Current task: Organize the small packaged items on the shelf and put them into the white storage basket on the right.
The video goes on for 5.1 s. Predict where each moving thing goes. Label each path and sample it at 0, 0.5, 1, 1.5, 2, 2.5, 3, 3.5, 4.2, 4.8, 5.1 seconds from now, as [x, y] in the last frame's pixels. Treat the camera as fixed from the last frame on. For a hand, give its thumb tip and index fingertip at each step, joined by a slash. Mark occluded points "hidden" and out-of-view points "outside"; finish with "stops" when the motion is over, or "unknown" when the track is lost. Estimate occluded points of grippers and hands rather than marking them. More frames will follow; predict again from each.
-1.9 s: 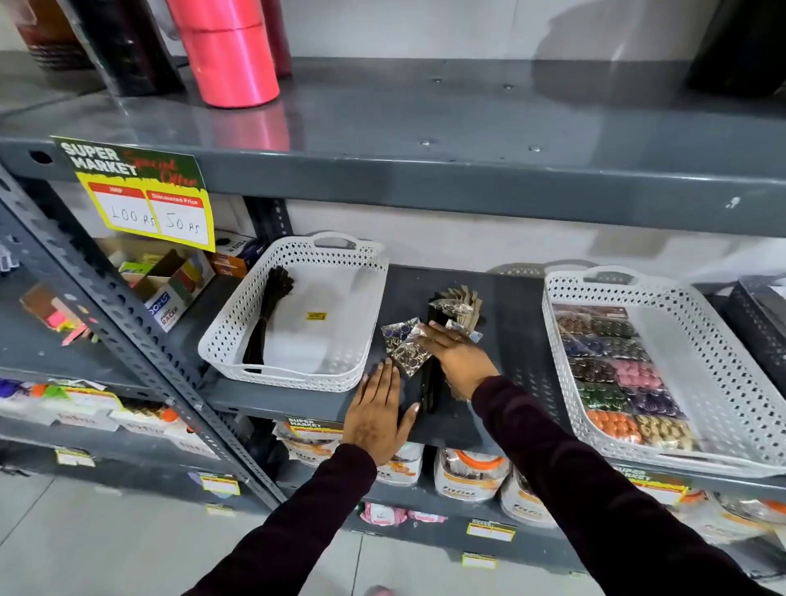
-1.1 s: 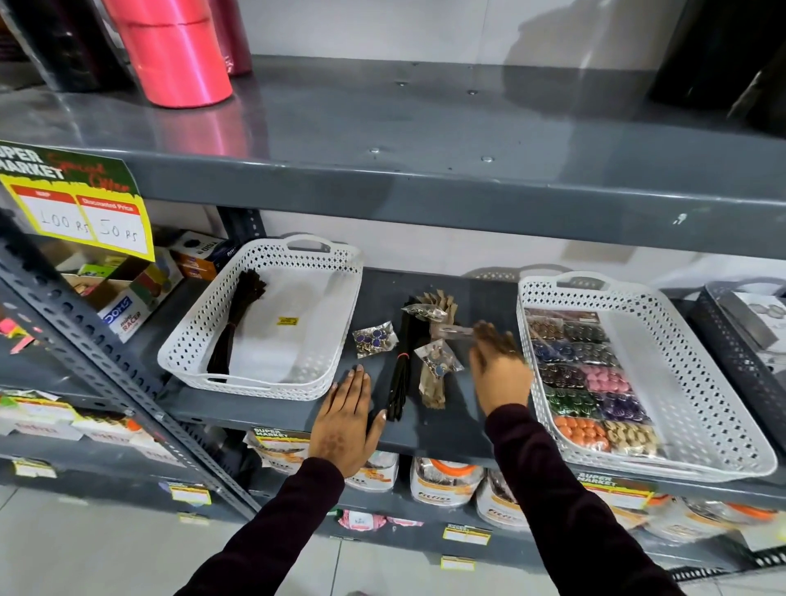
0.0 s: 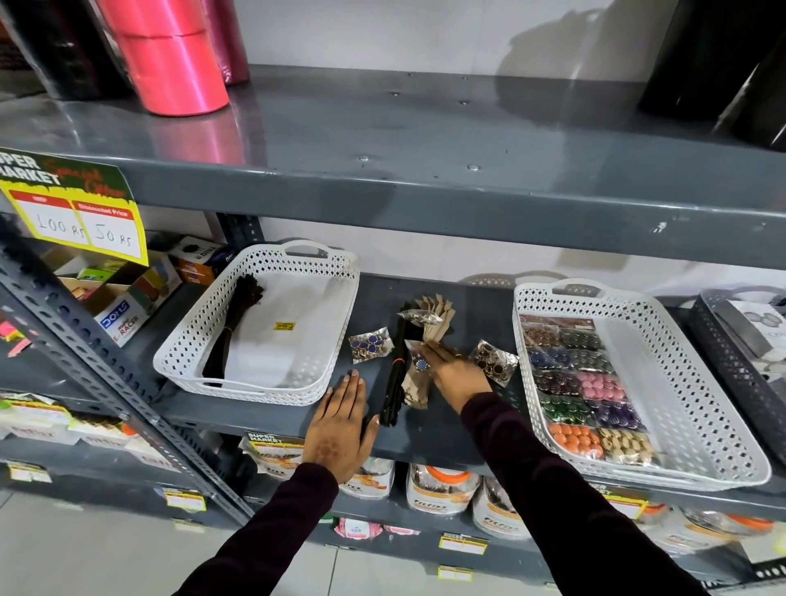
small packet of light blue beads: [419, 360] [461, 376] [499, 389] [499, 389] [499, 389] [499, 389] [499, 389] [499, 389] [490, 383] [489, 431] [487, 425]
small packet of dark blue beads: [370, 344] [370, 344] [370, 344] [370, 344] [359, 341] [473, 354] [468, 362] stops
small packet of gold beads: [420, 317] [420, 317] [412, 311] [454, 327] [494, 342] stops
beige bundle of zippers: [426, 345] [426, 345] [426, 345] [426, 345] [426, 345] [426, 345] [425, 343] [381, 344] [379, 352] stops
black bundle of zippers: [399, 364] [399, 364] [399, 364] [399, 364] [399, 364] [399, 364] [398, 361] [357, 362] stops
left hand: [373, 408]/[354, 387] [374, 407]/[355, 385] [375, 409]/[357, 383] [373, 416]/[358, 383] [375, 414]/[358, 384] [374, 420]/[357, 384] [365, 418]/[356, 380] [333, 395]/[318, 357] [441, 416]/[428, 384] [449, 411]/[427, 391] [451, 414]/[428, 383]
right hand: [442, 375]/[425, 344] [466, 407]/[478, 372] [429, 321]/[421, 302] [463, 345]/[480, 331] [373, 345]/[362, 330] [480, 391]/[476, 371] [411, 367]/[416, 344] [372, 385]/[364, 361] [478, 405]/[500, 377] [502, 442]/[484, 418] [505, 482]/[491, 451]

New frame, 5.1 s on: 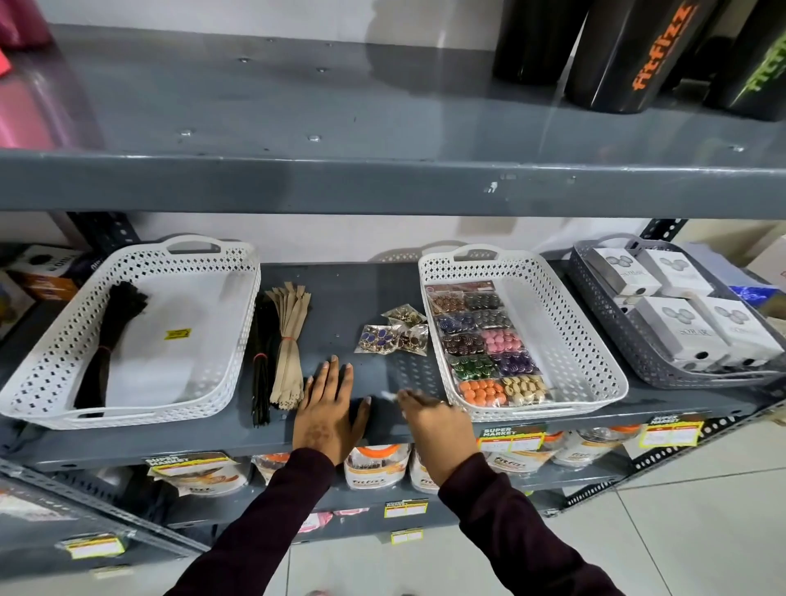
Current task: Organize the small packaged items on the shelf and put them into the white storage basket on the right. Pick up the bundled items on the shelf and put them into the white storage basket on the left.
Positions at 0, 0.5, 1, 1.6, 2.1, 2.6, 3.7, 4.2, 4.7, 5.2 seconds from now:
small packet of brown beads: [413, 340] [413, 340] [413, 340] [413, 340] [413, 340] [413, 340] [413, 340] [395, 329] [507, 357] [480, 350]
small packet of light blue beads: [397, 397] [467, 392] [481, 385] stops
small packet of dark blue beads: [378, 339] [378, 339] [370, 336] [523, 382] [520, 391] [520, 391] [520, 391] [520, 391] hidden hidden
small packet of gold beads: [405, 316] [405, 316] [405, 316] [405, 316] [405, 316] [389, 321] hidden [466, 362] stops
right hand: [423, 446]/[407, 420] [469, 379]/[482, 384] [389, 349]/[375, 331] [543, 383]/[517, 372] [489, 354]/[478, 345] [384, 318]/[397, 326] [454, 371]/[441, 346] [400, 351]/[408, 355] [516, 376]/[495, 349] [466, 342]/[478, 309]

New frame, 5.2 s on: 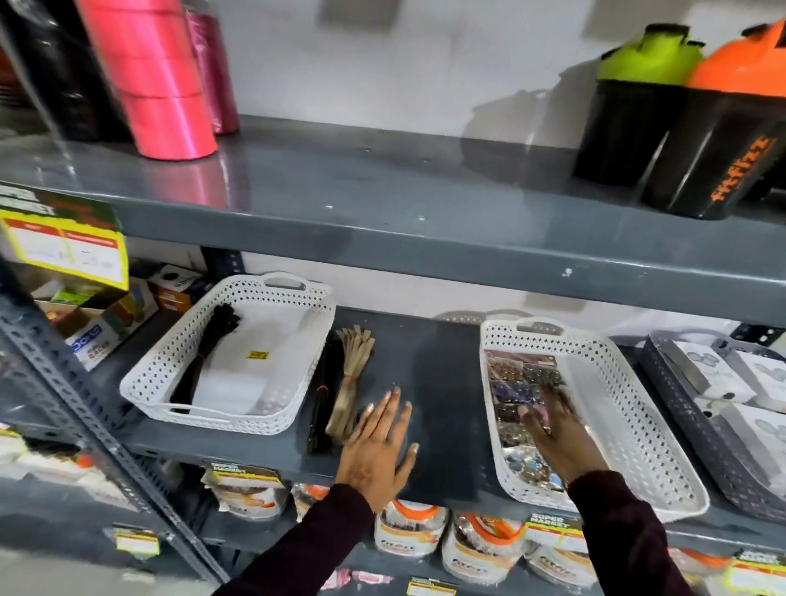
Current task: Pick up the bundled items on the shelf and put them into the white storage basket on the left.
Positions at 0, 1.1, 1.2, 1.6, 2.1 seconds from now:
beige bundle of zippers: [349, 382] [309, 316] [270, 323] [230, 359] [230, 359]
left hand: [413, 442]/[405, 406] [198, 405]/[197, 386] stops
right hand: [522, 413]/[537, 381] [305, 305]/[312, 298] [273, 315]/[281, 312] [269, 318]/[281, 322] [329, 374]/[346, 371]

